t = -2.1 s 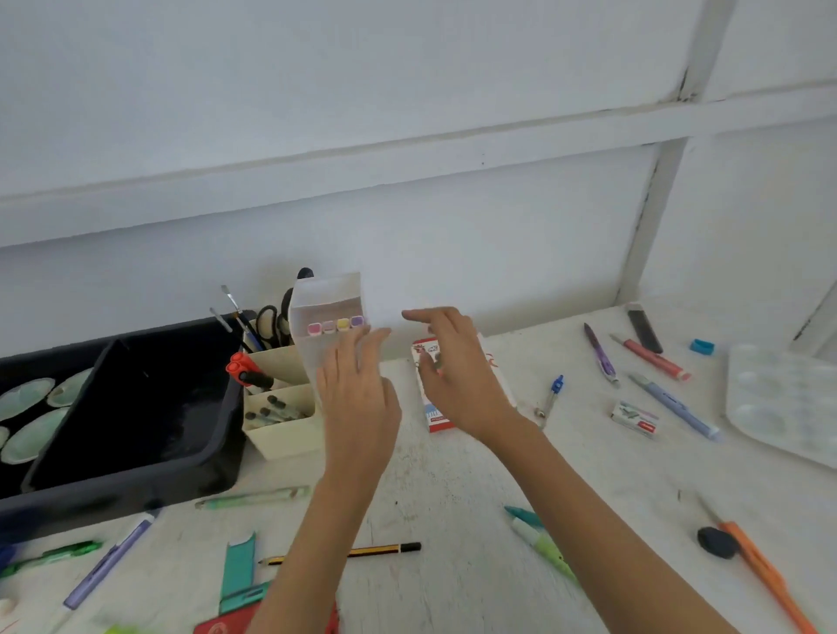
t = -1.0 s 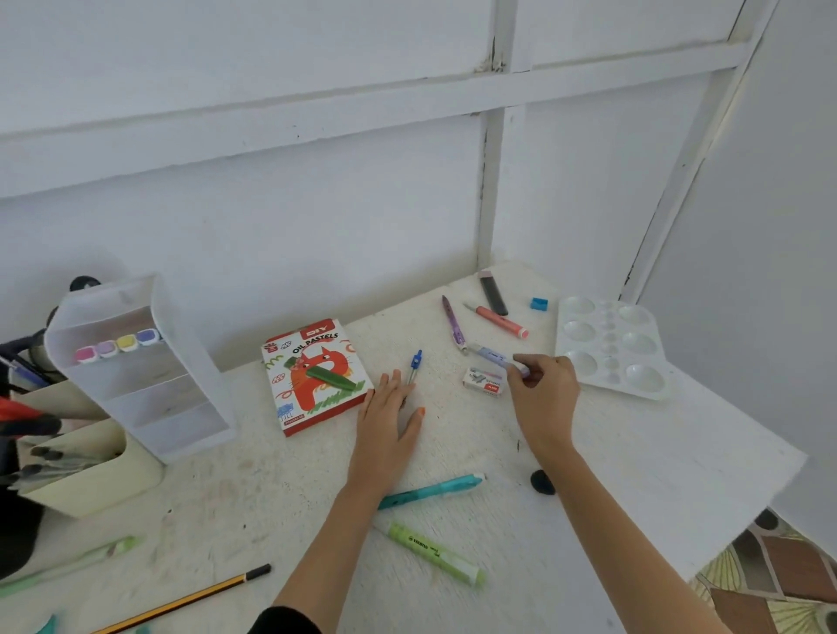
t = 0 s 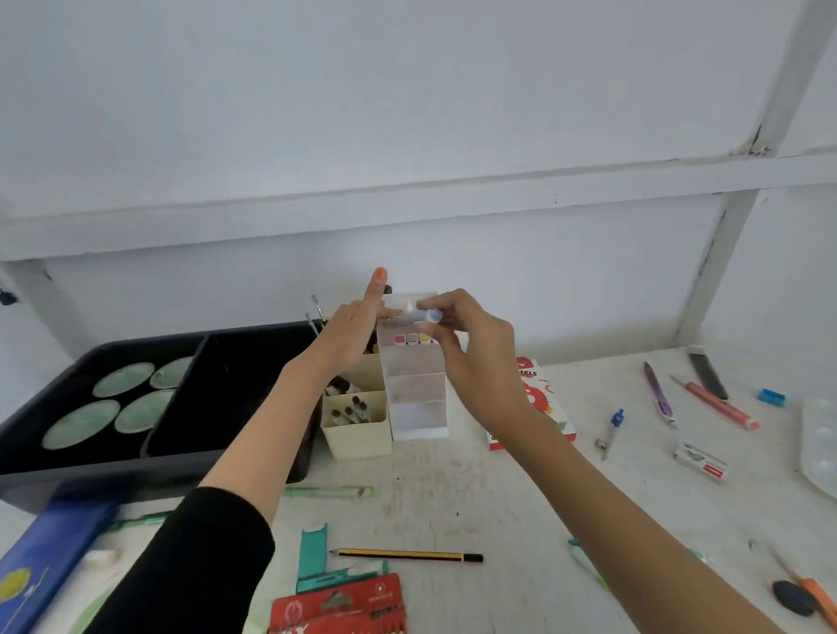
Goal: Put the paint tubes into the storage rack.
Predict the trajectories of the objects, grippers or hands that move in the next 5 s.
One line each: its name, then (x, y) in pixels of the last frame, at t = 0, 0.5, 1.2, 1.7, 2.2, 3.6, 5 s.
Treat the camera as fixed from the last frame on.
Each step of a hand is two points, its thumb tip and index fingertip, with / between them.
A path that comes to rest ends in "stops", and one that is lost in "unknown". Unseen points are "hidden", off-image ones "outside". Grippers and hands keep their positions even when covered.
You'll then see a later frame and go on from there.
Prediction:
pale blue marker: (417, 316) (382, 340) stops
orange marker: (811, 590) (811, 590) (811, 590) (811, 590) outside (798, 443) (411, 379)
coral pink marker: (718, 404) (718, 404) (718, 404) (718, 404) (718, 404) hidden (391, 375)
left hand: (384, 272)/(408, 306) (390, 276)/(405, 327) (397, 272)/(387, 336) (492, 344)/(508, 332) (712, 483)/(738, 486) (711, 324)/(721, 317) (382, 374)/(395, 361)
right hand: (435, 320)/(426, 311) (380, 346)/(382, 327) (376, 333)/(370, 329) (520, 367)/(507, 358) outside (773, 394)/(757, 393) (411, 384)/(409, 374)

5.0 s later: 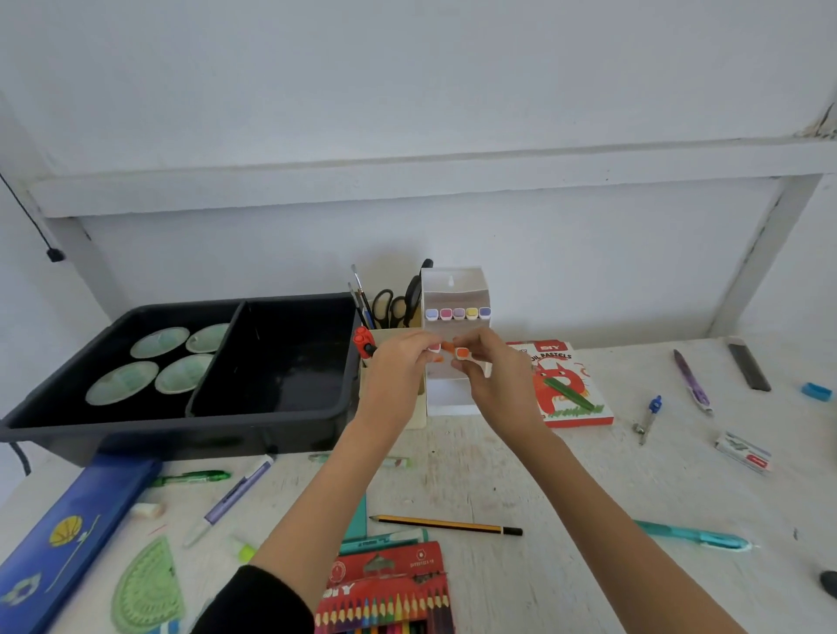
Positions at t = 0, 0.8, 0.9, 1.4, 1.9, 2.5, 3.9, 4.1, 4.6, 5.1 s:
orange marker: (460, 352) hidden hidden hidden (443, 346) stops
light green marker: (691, 592) (691, 592) (691, 592) (691, 592) (691, 592) (711, 612) (304, 522) (366, 442) (459, 345) (457, 349)
teal marker: (382, 540) (382, 540) (382, 540) (382, 540) (382, 540) (382, 540) (384, 530) (398, 501) (526, 368) (483, 350)
left hand: (429, 346)/(442, 333) (440, 301)/(451, 278) (442, 300)/(452, 284) (440, 297)/(450, 286) (528, 390)/(540, 377) (729, 613)/(727, 595) (289, 482)/(286, 459) (354, 423)/(344, 401) (468, 348)/(473, 332) (457, 356)/(460, 344)
right hand: (456, 358)/(455, 347) (429, 341)/(437, 343) (429, 341)/(437, 341) (430, 341)/(437, 341) (535, 432)/(521, 417) (755, 568)/(721, 544) (384, 524)/(380, 512) (396, 490)/(397, 482) (530, 377)/(535, 355) (480, 357)/(470, 333)

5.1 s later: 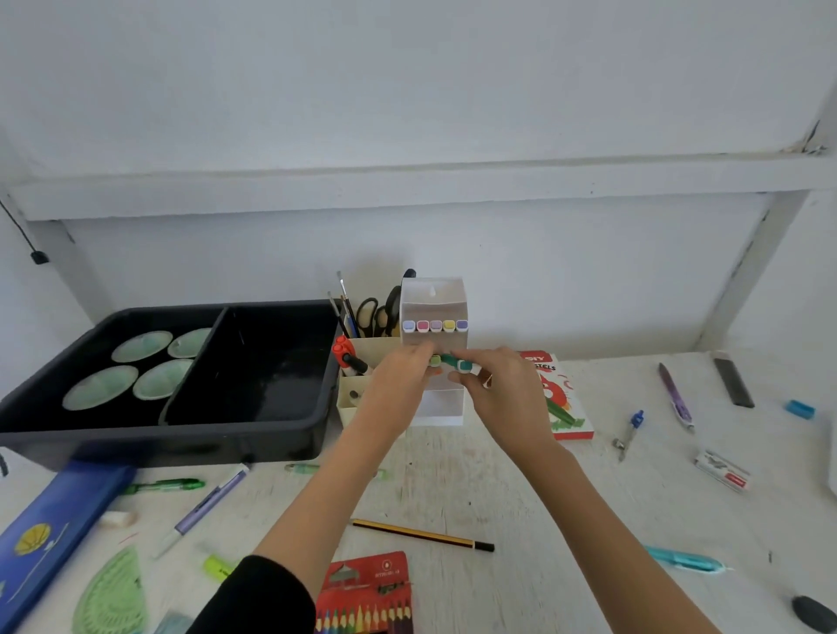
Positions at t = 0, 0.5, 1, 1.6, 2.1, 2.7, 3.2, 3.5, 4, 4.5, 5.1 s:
neon yellow-green marker: (217, 567) (217, 567) (217, 567) (217, 567) (232, 528) (407, 432) (474, 369) (466, 363) (455, 357) stops
bright blue marker: outside outside outside outside outside outside outside outside outside outside (103, 561)
left hand: (435, 368)/(438, 355) (423, 354)/(432, 343) (417, 378)/(437, 339) (189, 583)/(186, 545) (182, 582)/(171, 554) (277, 449)/(280, 419) (440, 300)/(440, 282) (440, 303)/(441, 301) (444, 301)/(442, 295) (307, 474)/(323, 446) outside/(124, 612)
right hand: (456, 370)/(446, 345) (446, 353)/(439, 355) (447, 358)/(443, 342) (285, 530)/(271, 524) (237, 546)/(247, 534) (410, 413)/(417, 414) (474, 383)/(475, 367) (465, 369)/(460, 350) (456, 360)/(456, 342) (349, 468)/(341, 445) (221, 545)/(204, 536)

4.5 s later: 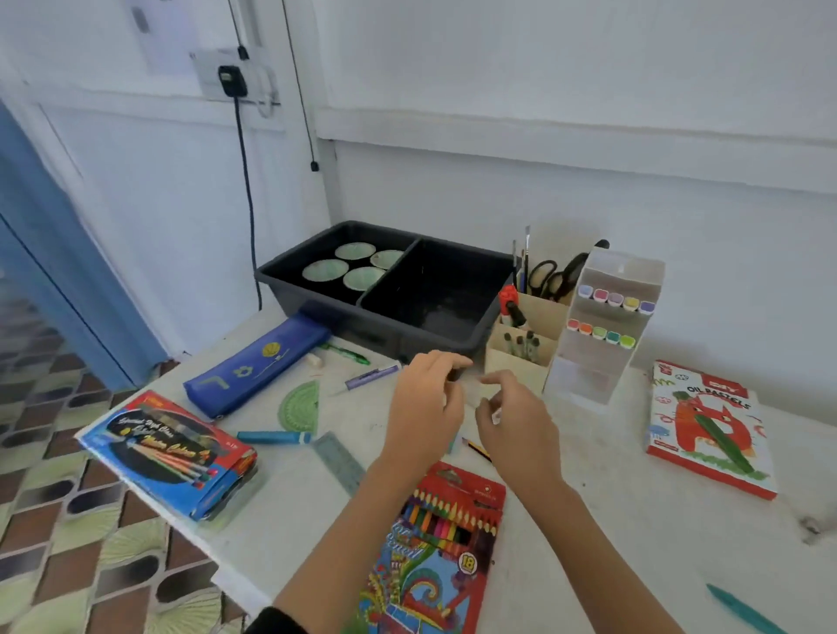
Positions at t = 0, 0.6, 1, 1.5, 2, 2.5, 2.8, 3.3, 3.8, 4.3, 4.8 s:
bright blue marker: (272, 437) (300, 380) (319, 341) (242, 292) (235, 330) (304, 311) (402, 323) (558, 345) (572, 365) hidden hidden
purple marker: (368, 378) (368, 378) (359, 383) (324, 343) (317, 356) (383, 327) (478, 343) (652, 406) (695, 420) (612, 382) (602, 375)
cream marker: (313, 359) (313, 359) (313, 359) (313, 359) (325, 353) (341, 344) (434, 365) (587, 405) (642, 386) (588, 361) (584, 356)
left hand: (450, 380)/(467, 365) (286, 435)/(304, 418) (313, 343)/(320, 328) (236, 286)/(247, 278) (226, 295)/(225, 290) (291, 283)/(292, 272) (394, 288)/(395, 271) (558, 338)/(568, 316) (560, 366)/(579, 352) (551, 382)/(567, 359) (559, 355)/(572, 348)
right hand: (482, 394)/(481, 373) (370, 407)/(361, 396) (384, 382)/(368, 355) (326, 320)/(320, 333) (306, 359)/(318, 365) (358, 322)/(362, 336) (456, 332)/(455, 359) (629, 387)/(624, 410) (664, 398)/(661, 404) (598, 375)/(597, 372) (585, 364)/(592, 352)

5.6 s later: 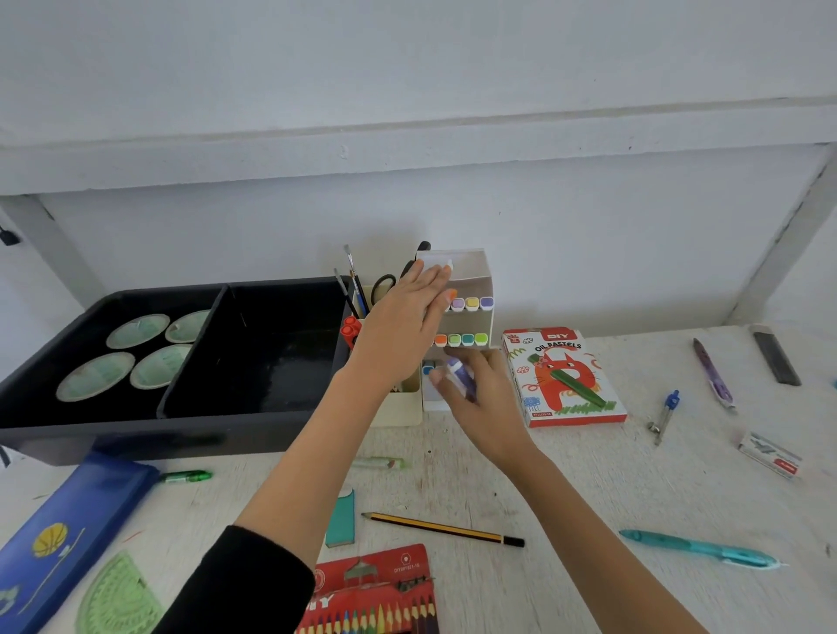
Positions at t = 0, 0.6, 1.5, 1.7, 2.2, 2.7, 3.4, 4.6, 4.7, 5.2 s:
teal-sleeved eraser: (341, 519) (341, 519) (341, 519) (341, 519) (351, 505) (388, 480) (649, 472) (414, 443) (398, 448) (395, 451)
white eraser with red label: (770, 455) (770, 455) (770, 455) (770, 455) (770, 455) (770, 455) (779, 455) (456, 422) (447, 415) (432, 388)
left hand: (447, 290)/(449, 260) (447, 290)/(448, 260) (446, 287)/(447, 258) (447, 289)/(443, 256) (368, 486)/(347, 465) (400, 475)/(390, 457) (662, 466)/(649, 443) (440, 453)/(405, 419) (424, 456)/(389, 424) (415, 458)/(385, 426)
right hand: (436, 367)/(442, 345) (469, 389)/(465, 373) (434, 366)/(433, 358) (428, 370)/(431, 354) (419, 474)/(398, 455) (470, 501)/(447, 476) (755, 455)/(808, 464) (441, 434)/(448, 405) (431, 422)/(438, 396) (440, 390)/(437, 382)

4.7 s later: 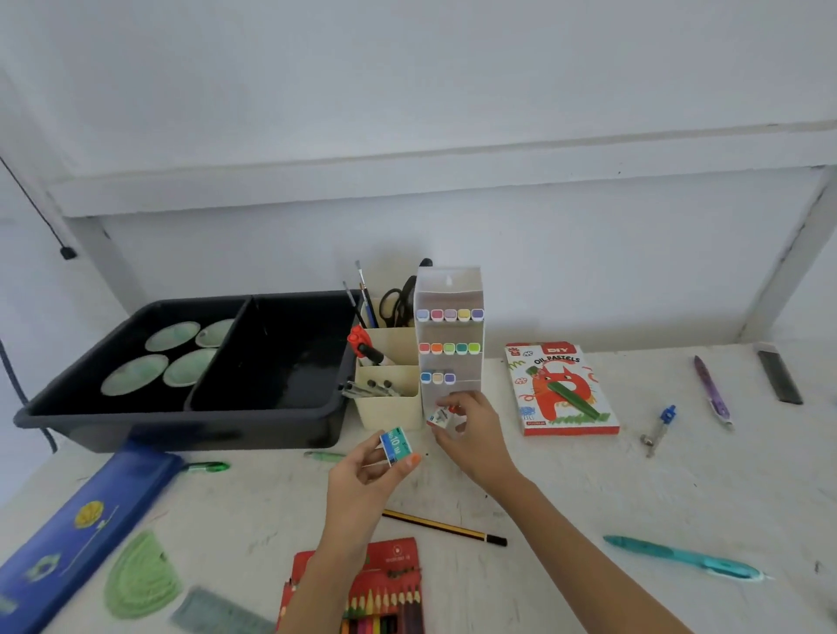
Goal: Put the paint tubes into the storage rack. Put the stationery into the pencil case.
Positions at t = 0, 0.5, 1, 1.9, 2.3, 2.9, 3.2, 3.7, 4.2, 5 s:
teal-sleeved eraser: (395, 446) (393, 449) (444, 436) (458, 394) stops
white eraser with red label: (443, 418) (432, 394) stops
blue pencil case: (73, 533) (73, 533) (73, 533) (73, 533) (73, 533) (73, 533) (102, 521) (98, 506) (110, 495) (80, 508)
dark green pen: (204, 467) (204, 467) (204, 467) (204, 467) (204, 467) (204, 467) (204, 467) (204, 467) (173, 460) (106, 445)
left hand: (416, 452)/(387, 424) (409, 455)/(385, 426) (456, 450)/(433, 405) (443, 310)/(446, 284) (440, 331)/(436, 286) (150, 513)/(159, 487) (92, 556)/(67, 516) outside outside/(14, 507) outside
right hand: (428, 425)/(435, 400) (439, 396)/(437, 389) (448, 438)/(451, 421) (462, 393)/(461, 380) (449, 402)/(449, 388) (232, 498)/(204, 507) (162, 524)/(145, 518) (67, 541)/(48, 514) (101, 468)/(60, 488) (162, 453)/(140, 443)

